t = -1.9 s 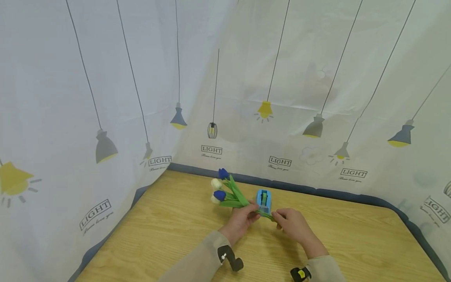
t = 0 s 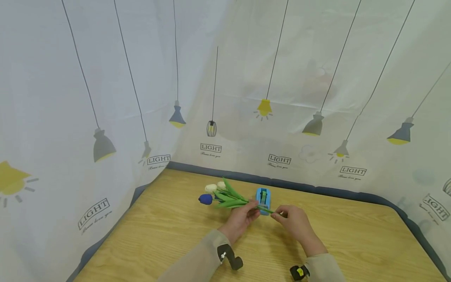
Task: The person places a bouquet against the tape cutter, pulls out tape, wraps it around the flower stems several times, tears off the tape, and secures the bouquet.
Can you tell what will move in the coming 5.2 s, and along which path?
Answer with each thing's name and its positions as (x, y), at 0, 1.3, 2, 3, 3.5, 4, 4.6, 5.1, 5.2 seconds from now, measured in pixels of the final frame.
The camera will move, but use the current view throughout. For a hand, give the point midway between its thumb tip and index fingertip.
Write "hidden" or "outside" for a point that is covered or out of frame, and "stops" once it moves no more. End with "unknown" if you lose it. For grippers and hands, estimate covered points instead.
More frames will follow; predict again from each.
bouquet of blue and white tulips: (242, 201) (247, 203) (248, 204) (247, 203) (247, 192) (251, 187) (249, 178) (252, 177) (254, 178)
left hand: (257, 200) (260, 205) (259, 205) (260, 206) (260, 192) (264, 190) (257, 176) (259, 182) (259, 183)
right hand: (271, 212) (264, 206) (264, 208) (266, 208) (270, 206) (266, 206) (255, 207) (253, 200) (256, 200)

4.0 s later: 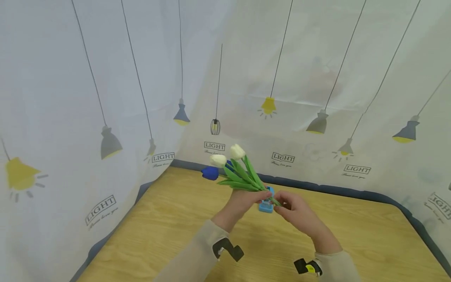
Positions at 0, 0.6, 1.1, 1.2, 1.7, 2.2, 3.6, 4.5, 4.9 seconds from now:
bouquet of blue and white tulips: (255, 185) (253, 176) (257, 175) (259, 176) (277, 172) (287, 170) (298, 168) (296, 170) (296, 171)
left hand: (268, 188) (262, 174) (263, 179) (264, 181) (265, 186) (285, 208) (286, 210) (282, 212) (283, 213)
right hand: (270, 204) (259, 204) (258, 198) (260, 198) (276, 191) (283, 187) (296, 186) (290, 184) (289, 186)

